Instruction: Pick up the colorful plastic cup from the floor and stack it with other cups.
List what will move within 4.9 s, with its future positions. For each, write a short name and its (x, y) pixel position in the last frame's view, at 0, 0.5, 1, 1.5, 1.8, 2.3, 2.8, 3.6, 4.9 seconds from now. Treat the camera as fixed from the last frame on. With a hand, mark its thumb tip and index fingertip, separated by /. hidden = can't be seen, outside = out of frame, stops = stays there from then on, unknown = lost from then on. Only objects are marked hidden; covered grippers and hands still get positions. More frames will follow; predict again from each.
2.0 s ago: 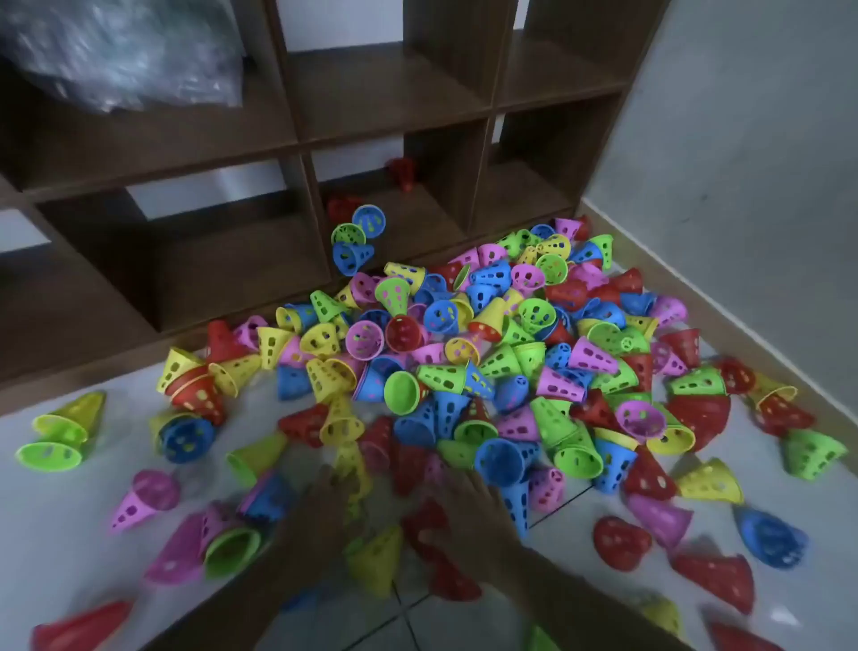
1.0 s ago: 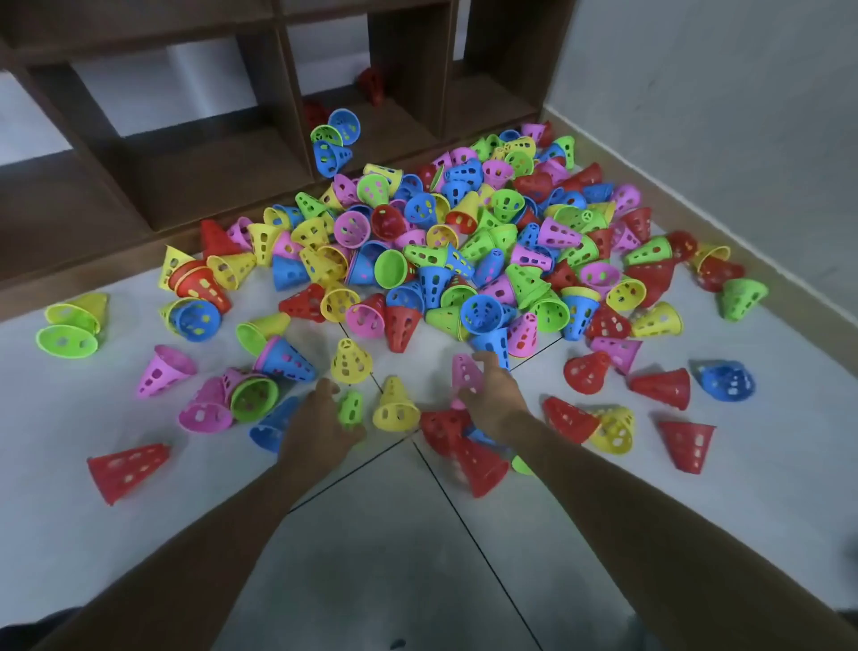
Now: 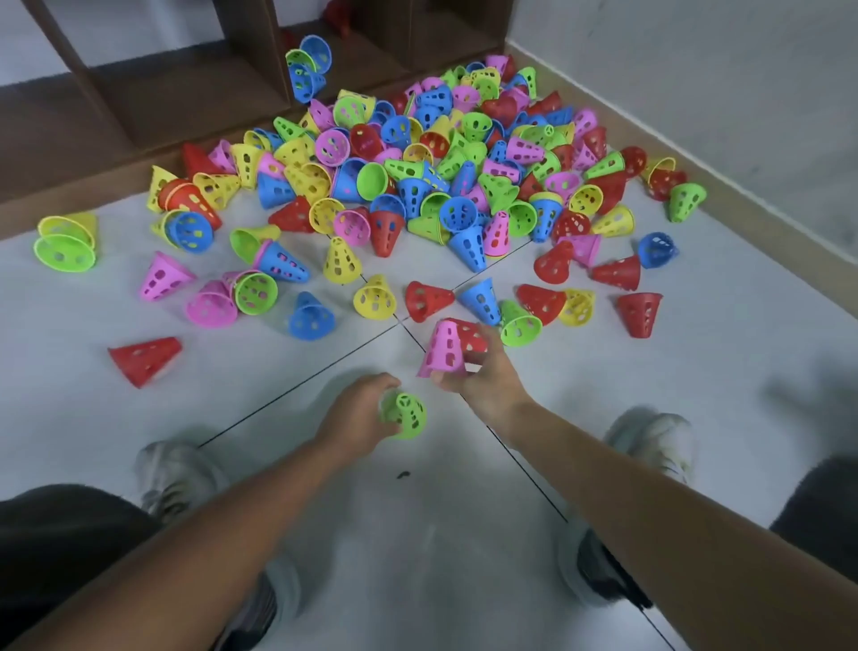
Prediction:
green perforated plastic cup: (405, 415) (397, 441) hidden hidden hidden hidden hidden hidden hidden
pink perforated plastic cup: (444, 350) (400, 404) (404, 419) (404, 419) (404, 419) (404, 419) (404, 419) hidden hidden
blue perforated plastic cup: (311, 317) (311, 317) (311, 317) (290, 313) (294, 316) (299, 332) (377, 343) (374, 389) (323, 383)
red perforated plastic cup: (471, 337) (471, 337) (471, 337) (471, 337) (471, 337) (478, 358) (487, 360) (454, 347) (339, 365)
left hand: (399, 433)/(396, 391) (325, 377)/(328, 348) (300, 328)/(303, 312) (304, 315)/(311, 290) (312, 324)/(308, 281) (313, 344)/(306, 329) (379, 355)/(361, 322) (375, 411)/(373, 373) (155, 373)/(143, 340)
right hand: (439, 376)/(472, 328) (396, 422)/(402, 388) (434, 340)/(437, 307) (477, 338)/(470, 317) (473, 353)/(455, 315) (474, 382)/(471, 351) (467, 367)/(495, 350) (428, 362)/(451, 344) (330, 391)/(345, 355)

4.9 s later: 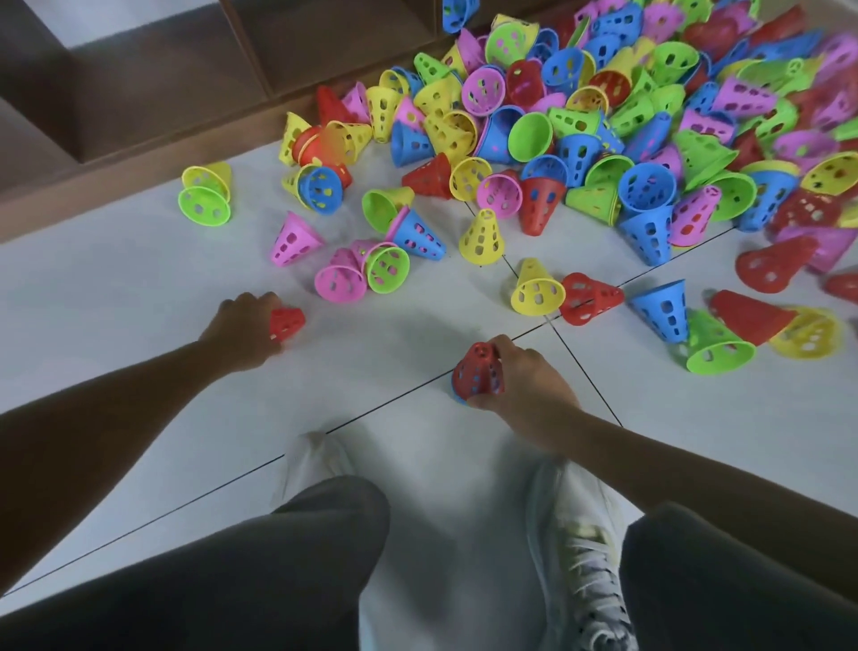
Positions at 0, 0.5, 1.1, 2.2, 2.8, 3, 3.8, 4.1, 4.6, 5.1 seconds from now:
red perforated plastic cup: (284, 323) (375, 306) (480, 344) (441, 333) (441, 333) (441, 333) hidden hidden hidden hidden
yellow perforated plastic cup: (536, 289) (536, 289) (526, 291) (533, 295) (454, 344) (449, 341) (450, 348) (450, 348) (450, 348) hidden
pink cup with green cup nested inside: (383, 266) (383, 266) (383, 266) (383, 266) (386, 269) (388, 277) (399, 278) (392, 284) (425, 267) (455, 336)
red perforated plastic cup: (589, 298) (589, 298) (589, 298) (589, 298) (589, 298) (589, 298) (625, 324) (616, 326) (599, 337) (548, 337)
left hand: (283, 348)/(273, 310) (400, 324)/(382, 294) (495, 388)/(489, 339) (438, 342)/(436, 294) (381, 293)/(381, 244) (379, 290)/(382, 258) (397, 315)/(379, 298) (396, 317)/(374, 287) (428, 305)/(398, 271) (460, 377)/(459, 299)
right hand: (468, 403)/(487, 360) (520, 366)/(518, 318) (529, 332)/(521, 273) (518, 318)/(559, 294) (458, 359)/(463, 313) (457, 365)/(463, 316) (609, 339)/(635, 321) (602, 335)/(620, 322) (597, 325)/(628, 319) (550, 327)/(582, 319)

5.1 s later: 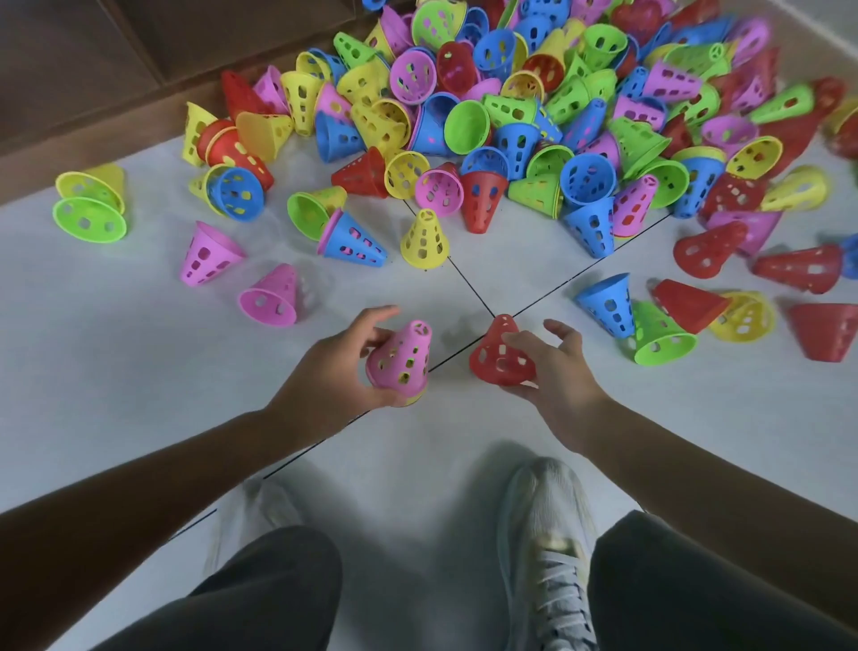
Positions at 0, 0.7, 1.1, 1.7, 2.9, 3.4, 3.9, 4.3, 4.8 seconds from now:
pink cup with green cup nested inside: (401, 361) (396, 385) hidden hidden hidden hidden hidden hidden hidden
red perforated plastic cup: (501, 353) (381, 342) (328, 387) (348, 324) hidden hidden hidden hidden hidden
pink perforated plastic cup: (271, 297) (271, 297) (264, 300) (264, 318) (395, 320) (433, 327) (411, 347) hidden hidden
yellow perforated plastic cup: (425, 240) (425, 240) (425, 240) (425, 240) (464, 290) (485, 274) (436, 326) (433, 333) (433, 333)
blue cup with pink cup nested inside: (350, 240) (350, 240) (350, 240) (350, 240) (350, 240) (350, 240) (350, 240) (350, 240) (353, 265)
left hand: (411, 403)/(403, 316) (333, 343)/(324, 310) (308, 322)/(293, 297) (281, 335)/(254, 308) (403, 351)/(404, 307) (434, 358)/(438, 315) (343, 285)/(342, 231) (352, 280)/(354, 243) (344, 296)/(352, 277)
right hand: (503, 338)/(535, 323) (407, 345)/(428, 283) (397, 389)/(396, 353) (398, 338)/(398, 311) (479, 280)/(475, 259) (516, 258)/(517, 237) (455, 321)/(448, 294) (472, 322)/(465, 293) (605, 318)/(621, 274)

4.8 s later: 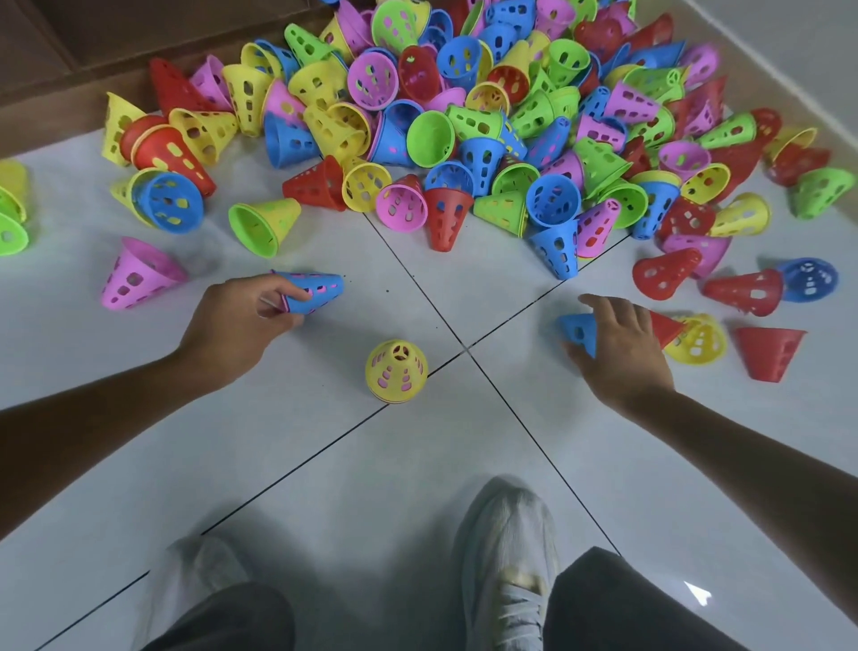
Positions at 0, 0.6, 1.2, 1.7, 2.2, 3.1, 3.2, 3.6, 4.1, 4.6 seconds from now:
blue cup with pink cup nested inside: (307, 291) (354, 291) (400, 361) (394, 370) (384, 370) hidden hidden hidden hidden hidden
blue perforated plastic cup: (579, 332) (542, 344) (520, 358) (478, 372) (442, 371) (401, 364) stops
pink perforated plastic cup: (141, 273) (141, 273) (141, 273) (141, 273) (141, 273) (191, 300) (217, 308) (295, 309) (373, 350) (390, 343)
green perforated plastic cup: (615, 366) (615, 366) (615, 366) (615, 366) (615, 366) (615, 366) (615, 366) (615, 366) (609, 380) (577, 376)
left hand: (297, 324)/(306, 303) (356, 348)/(341, 277) (397, 397)/(395, 337) (370, 394)/(367, 351) (253, 317)/(253, 295) (196, 320)/(184, 298) (225, 323)/(214, 291) (325, 335)/(285, 264) (386, 384)/(387, 303) (391, 375)/(400, 292)
right hand: (570, 345)/(585, 300) (535, 355)/(549, 309) (508, 372)/(523, 314) (465, 399)/(479, 295) (436, 401)/(428, 301) (377, 379)/(393, 334) (395, 367)/(408, 333) (546, 361)/(552, 332) (587, 409)/(624, 355) (552, 390)/(596, 361)

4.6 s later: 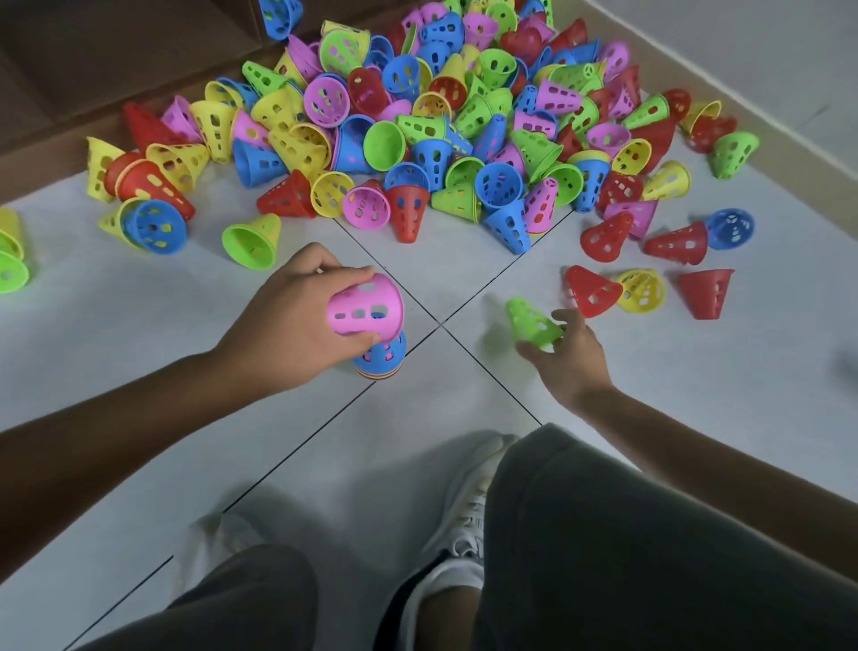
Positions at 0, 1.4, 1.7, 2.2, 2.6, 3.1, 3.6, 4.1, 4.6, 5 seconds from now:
green perforated plastic cup: (534, 325) (326, 307) (248, 295) (175, 276) (175, 276) (175, 276) (175, 276) hidden hidden hidden
yellow cup with green cup nested inside: (252, 242) (252, 242) (252, 242) (252, 242) (252, 242) (247, 240) (199, 200) (127, 231) (157, 274) (167, 285)
yellow cup with green cup nested inside: (11, 252) (11, 252) (11, 252) (11, 252) outside (27, 260) (31, 245) (28, 240) (59, 206) (143, 215)
left hand: (371, 338)/(369, 266) (66, 287)/(55, 256) outside outside outside (27, 222)/outside (16, 207)/outside outside (7, 160)/(13, 164) (140, 210)/(93, 158)
right hand: (517, 344)/(553, 315) (335, 332)/(326, 290) (263, 318)/(247, 274) (181, 306)/(178, 242) (198, 197)/(225, 185) (227, 221)/(270, 235) (187, 205)/(206, 226) (114, 272)/(140, 217) (158, 305)/(166, 247) (205, 283)/(221, 236)

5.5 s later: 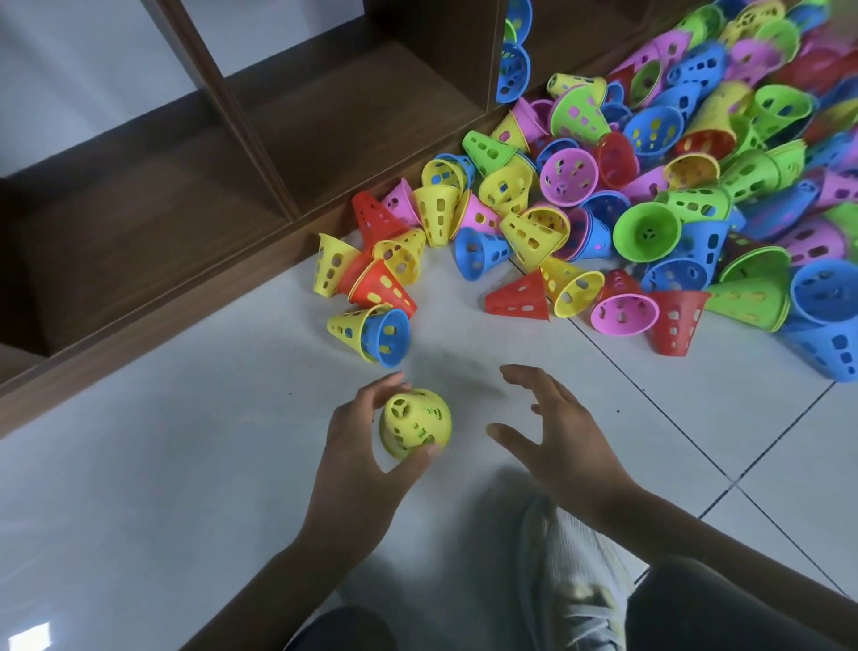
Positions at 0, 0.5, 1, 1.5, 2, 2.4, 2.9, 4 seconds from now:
yellow cup with blue cup nested inside: (371, 334) (371, 334) (376, 332) (363, 336) (346, 357) (344, 394) (352, 399) (368, 368)
red perforated plastic cup: (519, 297) (519, 297) (523, 304) (524, 308) (471, 323) (419, 403) (409, 438) (427, 454)
left hand: (437, 452)/(407, 381) (362, 397)/(359, 360) (391, 344)/(367, 304) (364, 343)/(358, 312) (329, 369)/(314, 373) (330, 413)/(310, 421) (350, 388)/(313, 395) (383, 357)/(372, 374)
right hand: (490, 425)/(503, 368) (486, 375)/(488, 333) (536, 321)/(529, 269) (535, 333)/(534, 283) (457, 340)/(470, 314) (404, 424)/(419, 361) (403, 463)/(409, 399) (580, 324)/(577, 272)

